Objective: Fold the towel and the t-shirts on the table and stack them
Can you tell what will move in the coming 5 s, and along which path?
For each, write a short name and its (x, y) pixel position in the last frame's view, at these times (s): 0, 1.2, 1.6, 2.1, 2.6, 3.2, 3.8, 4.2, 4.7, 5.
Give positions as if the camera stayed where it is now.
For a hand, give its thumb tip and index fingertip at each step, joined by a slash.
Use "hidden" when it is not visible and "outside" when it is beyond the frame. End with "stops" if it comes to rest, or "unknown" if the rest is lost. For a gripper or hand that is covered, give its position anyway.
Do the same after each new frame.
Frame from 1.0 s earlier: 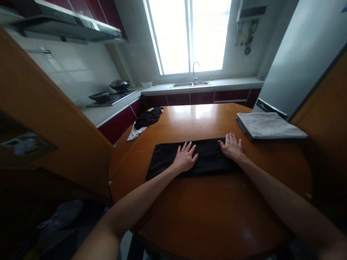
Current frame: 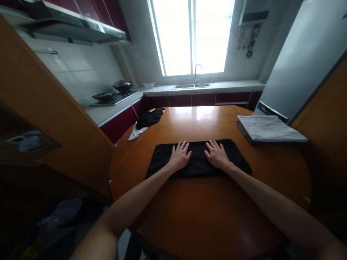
right hand: (205, 151)/(207, 143) (213, 146)/(219, 139) (214, 144)/(219, 136) (195, 161)/(199, 150) (217, 144)/(223, 138) (217, 145)/(222, 139) (202, 160)/(201, 150) (229, 143)/(232, 139) (228, 150)/(234, 151) (231, 150)/(233, 150)

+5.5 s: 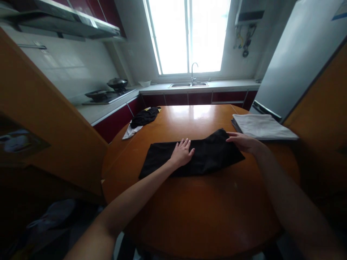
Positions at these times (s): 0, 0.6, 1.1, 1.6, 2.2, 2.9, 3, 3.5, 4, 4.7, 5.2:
plain black folded garment: (196, 156) (182, 159) (174, 161) (179, 158) (166, 159) stops
left hand: (194, 150)/(191, 142) (189, 138)/(191, 133) (183, 138)/(186, 133) (186, 146)/(187, 136) (156, 153)/(156, 141) (151, 157)/(153, 150) (150, 158)/(153, 151) (167, 153)/(167, 145) stops
right hand: (226, 142)/(220, 136) (197, 135)/(197, 124) (186, 145)/(187, 132) (200, 150)/(197, 143) (194, 174)/(180, 159) (192, 175)/(177, 165) (191, 175)/(176, 164) (185, 179)/(173, 172) (178, 148)/(178, 139) (175, 149)/(179, 139) (178, 171)/(185, 155)

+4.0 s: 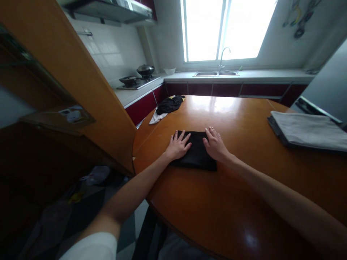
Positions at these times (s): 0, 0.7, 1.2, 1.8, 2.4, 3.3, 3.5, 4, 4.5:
plain black folded garment: (195, 150) (195, 150) (195, 150) (195, 150) (195, 150) (193, 147) (198, 140) (273, 119) outside
right hand: (204, 139)/(205, 130) (201, 140)/(205, 130) (203, 162)/(209, 148) (193, 150)/(198, 139) (217, 136)/(216, 134) (212, 134)/(213, 135) (220, 129)/(220, 128) (305, 114)/(303, 112) outside

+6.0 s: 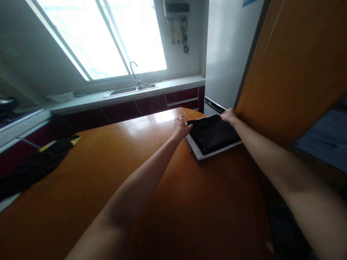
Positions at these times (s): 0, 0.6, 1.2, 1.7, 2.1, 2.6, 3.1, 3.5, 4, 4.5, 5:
left hand: (193, 125)/(188, 116) (204, 127)/(201, 120) (202, 126)/(202, 120) (171, 130)/(166, 119) (103, 199)/(104, 181) (103, 209)/(107, 188) (103, 209)/(108, 191) (90, 227)/(102, 209) (86, 230)/(98, 212) (87, 229)/(96, 216) (90, 222)/(99, 212)
right hand: (218, 115)/(220, 113) (210, 120)/(212, 116) (211, 134)/(215, 126) (200, 151)/(203, 138) (120, 202)/(125, 186) (121, 189)/(124, 180) (127, 183)/(129, 177) (127, 188)/(127, 181) (129, 191)/(127, 184) (127, 193)/(128, 186) (129, 190)/(129, 187)

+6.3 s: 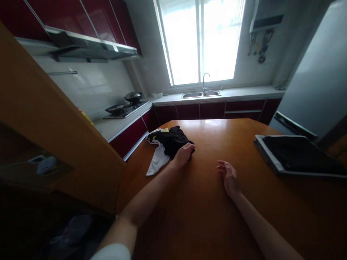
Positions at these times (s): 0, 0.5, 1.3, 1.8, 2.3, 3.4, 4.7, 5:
black t-shirt with yellow print: (173, 142) (181, 147) (188, 142) (213, 144) (215, 144) (212, 146) (211, 155) (210, 156)
crumpled white garment: (157, 157) (167, 162) (167, 156) (161, 148) (153, 143) (150, 148) stops
left hand: (190, 150)/(196, 149) (174, 155)/(168, 147) (171, 158)/(172, 150) (163, 153)/(164, 148) (148, 150)/(150, 145) (185, 156)/(188, 155) (195, 159)/(194, 159) (186, 154)/(187, 149)
right hand: (225, 163)/(220, 163) (204, 166)/(202, 163) (191, 150)/(190, 146) (221, 155)/(219, 150) (221, 155)/(219, 150) (230, 157)/(227, 156) (214, 168)/(214, 167) (206, 173)/(208, 172)

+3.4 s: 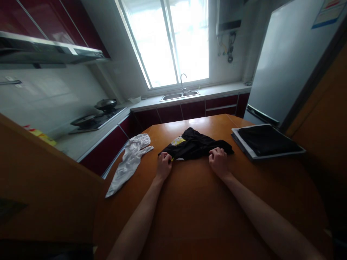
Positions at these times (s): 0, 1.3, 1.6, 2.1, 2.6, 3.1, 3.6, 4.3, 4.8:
black t-shirt with yellow print: (195, 146) (195, 155) (194, 157) (192, 162) (202, 194) (202, 196) (205, 193) (205, 166) (200, 164)
left hand: (170, 161)/(172, 160) (180, 162)/(179, 163) (171, 159)/(171, 154) (173, 168)/(173, 169) (173, 179)/(175, 182) (168, 169)/(171, 171) (176, 151)/(180, 146) (169, 127)/(168, 129) (167, 134)/(165, 135)
right hand: (212, 154)/(209, 154) (199, 168)/(199, 167) (191, 174)/(193, 173) (207, 178)/(201, 179) (220, 180)/(214, 177) (197, 192)/(194, 188) (222, 162)/(217, 163) (231, 121)/(231, 121) (217, 123)/(215, 123)

